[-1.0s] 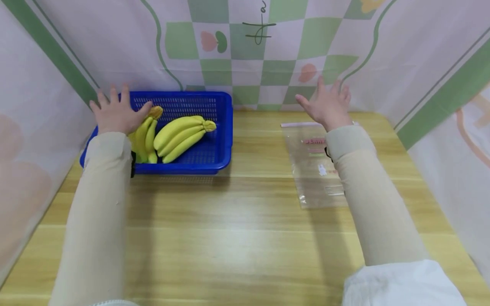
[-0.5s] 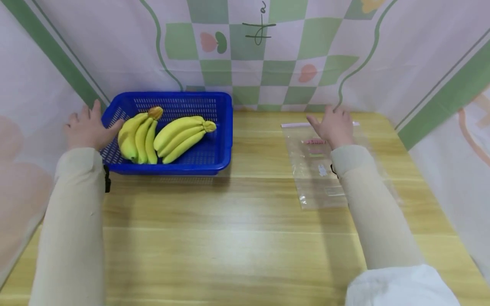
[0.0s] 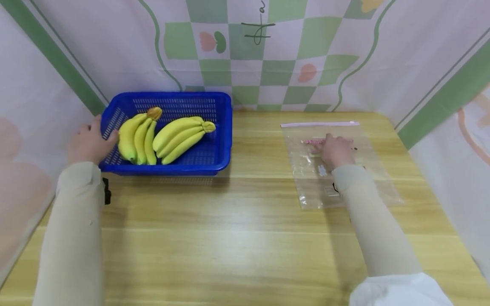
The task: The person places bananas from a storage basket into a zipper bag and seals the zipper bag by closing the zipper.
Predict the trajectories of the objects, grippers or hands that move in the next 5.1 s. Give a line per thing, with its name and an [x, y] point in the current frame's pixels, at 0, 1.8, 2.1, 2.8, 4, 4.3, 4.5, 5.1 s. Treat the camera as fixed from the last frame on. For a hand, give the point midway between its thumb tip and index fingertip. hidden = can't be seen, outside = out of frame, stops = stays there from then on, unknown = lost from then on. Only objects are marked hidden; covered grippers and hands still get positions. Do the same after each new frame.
clear zipper bag with pink zipper: [337, 162] [330, 165] [329, 164] [328, 162] [327, 159] stops
left hand: [118, 121] [110, 129] stops
right hand: [332, 140] [327, 151] unknown

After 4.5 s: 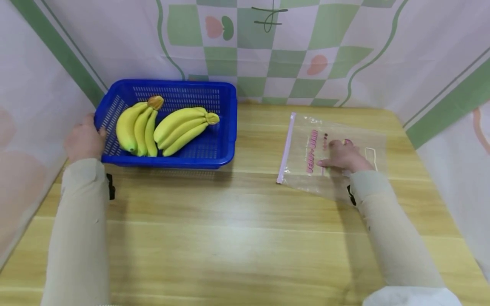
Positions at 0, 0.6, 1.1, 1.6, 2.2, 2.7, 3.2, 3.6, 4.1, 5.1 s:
right hand: [333, 152] [332, 149] [328, 148] [306, 144] [290, 151] [290, 155] [294, 155] [294, 157] [296, 152] [305, 147]

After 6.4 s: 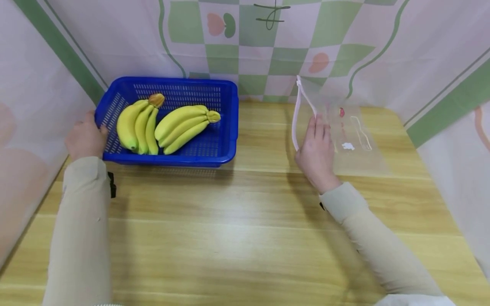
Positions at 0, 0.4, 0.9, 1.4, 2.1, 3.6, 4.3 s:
right hand: [321, 132] [319, 137] [322, 134] [325, 131] [329, 129] [332, 126] [333, 125]

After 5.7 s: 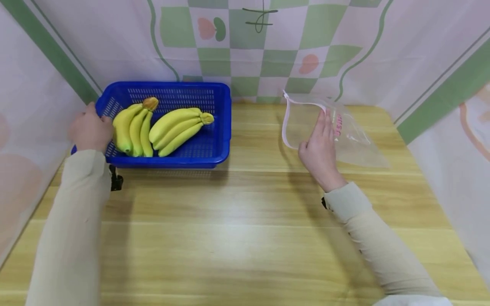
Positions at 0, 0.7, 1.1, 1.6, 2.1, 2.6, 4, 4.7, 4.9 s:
left hand: [109, 107] [160, 101] [178, 108] [184, 114] [186, 118] [180, 122] [182, 124] [183, 118] [183, 118]

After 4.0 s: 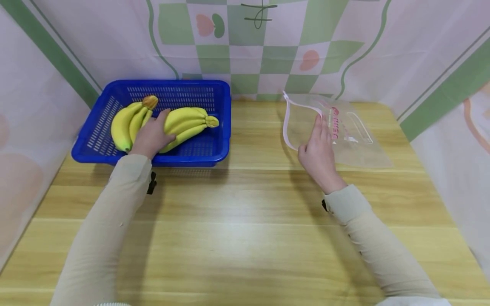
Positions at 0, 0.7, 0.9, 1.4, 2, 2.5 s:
yellow banana bunch with yellow stem: [181, 127] [179, 123] [179, 122] [179, 115] [178, 103] [190, 95]
left hand: [182, 122] [182, 117] [182, 117] [182, 111] [180, 104] [189, 99]

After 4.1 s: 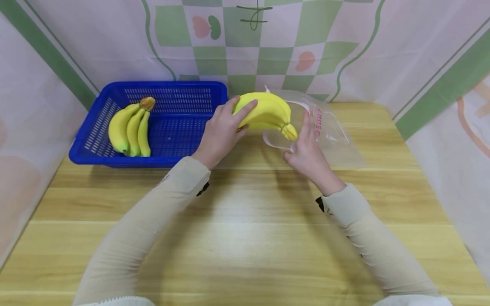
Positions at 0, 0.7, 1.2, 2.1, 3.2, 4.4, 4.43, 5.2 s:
clear zipper bag with pink zipper: [315, 129] [311, 128] [307, 128] [305, 131] stops
yellow banana bunch with yellow stem: [262, 111] [266, 117] [269, 118] [270, 127] [274, 133] [287, 133] stops
left hand: [263, 114] [270, 119] [268, 116] [274, 120] [275, 128] [273, 130] [272, 129] [213, 107]
right hand: [307, 132] [300, 127] [296, 127] [295, 125] [296, 125] [302, 115] stops

